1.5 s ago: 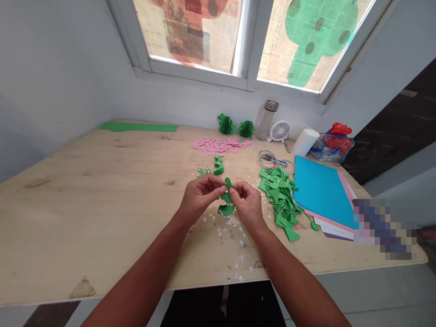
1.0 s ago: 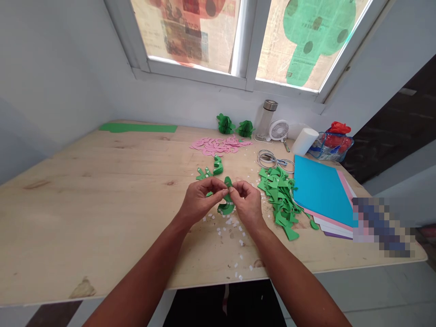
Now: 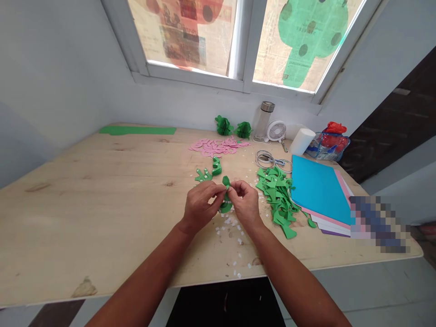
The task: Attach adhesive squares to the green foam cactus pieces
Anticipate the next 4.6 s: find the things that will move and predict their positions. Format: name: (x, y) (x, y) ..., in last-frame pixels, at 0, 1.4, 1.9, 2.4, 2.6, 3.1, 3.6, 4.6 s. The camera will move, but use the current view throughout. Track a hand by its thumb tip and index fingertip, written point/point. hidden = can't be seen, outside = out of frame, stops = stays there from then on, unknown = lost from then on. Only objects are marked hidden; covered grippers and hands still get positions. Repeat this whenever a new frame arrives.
left hand: (225, 192)/(227, 193) (224, 191)/(228, 193) (223, 190)/(225, 190) (223, 188)/(224, 186) (220, 185)/(221, 182) (231, 193)/(231, 187) (231, 195)/(230, 187) (229, 196)/(231, 190)

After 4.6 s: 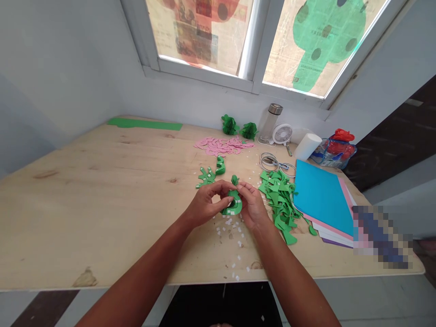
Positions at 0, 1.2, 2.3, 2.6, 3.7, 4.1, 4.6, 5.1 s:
green foam cactus piece: (234, 200) (231, 194) (231, 193) (231, 194) (225, 188) (225, 189) (228, 192) (231, 198)
green foam cactus piece: hidden hidden hidden hidden (237, 196) (234, 210) stops
left hand: (234, 199)/(236, 193) (228, 197)/(234, 197) (227, 194)/(231, 192) (229, 196)/(233, 192) (228, 190)/(227, 183) (227, 190)/(227, 183) (228, 194)/(229, 186) (226, 188)/(227, 181)
right hand: (237, 187)/(237, 186) (239, 188)/(239, 184) (237, 186)/(234, 184) (235, 187)/(235, 187) (238, 188)/(239, 192) (234, 197)/(233, 201) (238, 185)/(232, 190) (233, 190)/(235, 194)

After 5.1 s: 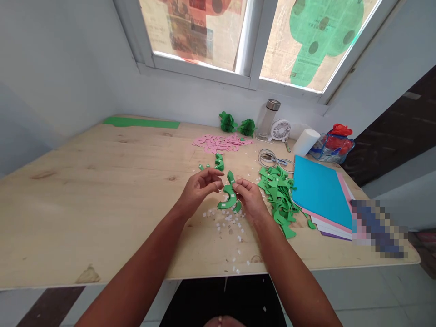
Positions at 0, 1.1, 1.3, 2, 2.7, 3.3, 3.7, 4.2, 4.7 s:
green foam cactus piece: (230, 193) (223, 202) (222, 202) (222, 198) (214, 192) (214, 194) stops
left hand: (224, 184)/(225, 177) (222, 186)/(222, 182) (222, 185)/(224, 181) (223, 185)/(221, 187) (215, 179)/(213, 181) (218, 182)/(216, 183) stops
right hand: (232, 186)/(233, 190) (224, 193)/(225, 197) (224, 194)/(224, 197) (224, 192)/(226, 195) (246, 178)/(245, 177) (259, 175)/(257, 175) (267, 178)/(264, 180) (258, 183)/(254, 185) (284, 180)/(281, 181)

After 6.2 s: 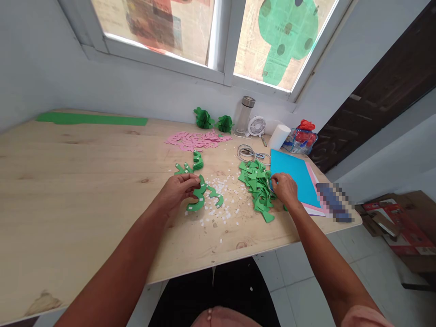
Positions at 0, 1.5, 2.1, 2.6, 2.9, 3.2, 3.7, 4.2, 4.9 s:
green foam cactus piece: (199, 195) (197, 202) (196, 204) stops
white double-sided tape roll: (246, 153) (246, 153) (246, 153) (246, 153) (246, 153) (246, 152) (251, 142) (251, 140) (238, 153)
small thread snips: (259, 156) hidden hidden hidden hidden hidden (249, 136) (244, 130) (238, 137)
left hand: (203, 183)/(200, 184) (207, 185)/(202, 189) (207, 188)/(202, 190) (203, 189)/(200, 195) (203, 190)/(200, 195) (202, 189)/(200, 196) (202, 189)/(202, 193) (194, 181)/(196, 183) (221, 170)/(221, 169)
right hand: (274, 180)/(271, 181) (254, 154)/(255, 153) (255, 151)/(255, 151) (254, 156)/(253, 155) (253, 156)/(253, 157) (253, 155)/(253, 158) (256, 141)/(253, 140) (254, 137)/(251, 135) (244, 148)/(244, 145)

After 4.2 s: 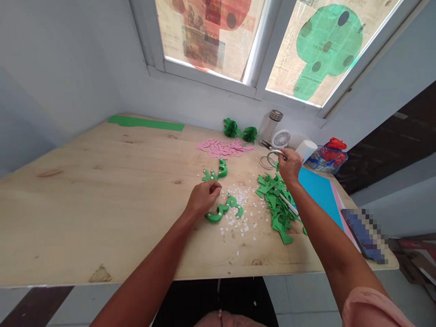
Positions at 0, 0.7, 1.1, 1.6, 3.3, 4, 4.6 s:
white double-sided tape roll: (276, 157) (263, 170) (254, 175) (246, 181) hidden (240, 168) (243, 171)
small thread snips: (271, 148) (265, 158) (258, 162) (246, 167) (240, 184) (239, 177) (260, 179)
left hand: (220, 191)/(221, 193) (247, 186)/(247, 185) (250, 180)/(247, 177) (240, 172)/(242, 170) (241, 175)/(244, 178) (240, 172)/(241, 175) (246, 178)/(236, 160)
right hand: (279, 155)/(276, 152) (270, 166)/(269, 162) (261, 169)/(260, 168) (251, 175)/(250, 172) unknown

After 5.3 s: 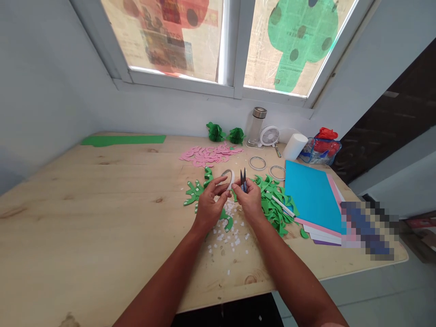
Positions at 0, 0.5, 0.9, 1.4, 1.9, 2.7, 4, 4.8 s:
small thread snips: (244, 182) (246, 181) (234, 182) (227, 185) (227, 186) stops
left hand: (232, 193)/(227, 180) (230, 191)/(231, 187) (221, 188)/(223, 184) (222, 187)/(223, 185) (221, 188)/(222, 185) (224, 189)/(224, 189) (220, 186)/(221, 183) (222, 186)/(222, 182)
right hand: (232, 184)/(235, 187) (234, 184)/(236, 186) (228, 185)/(228, 191) (225, 188)/(219, 195) (223, 189)/(222, 197) (222, 192)/(222, 196) (221, 192)/(222, 195) (221, 194)/(225, 201)

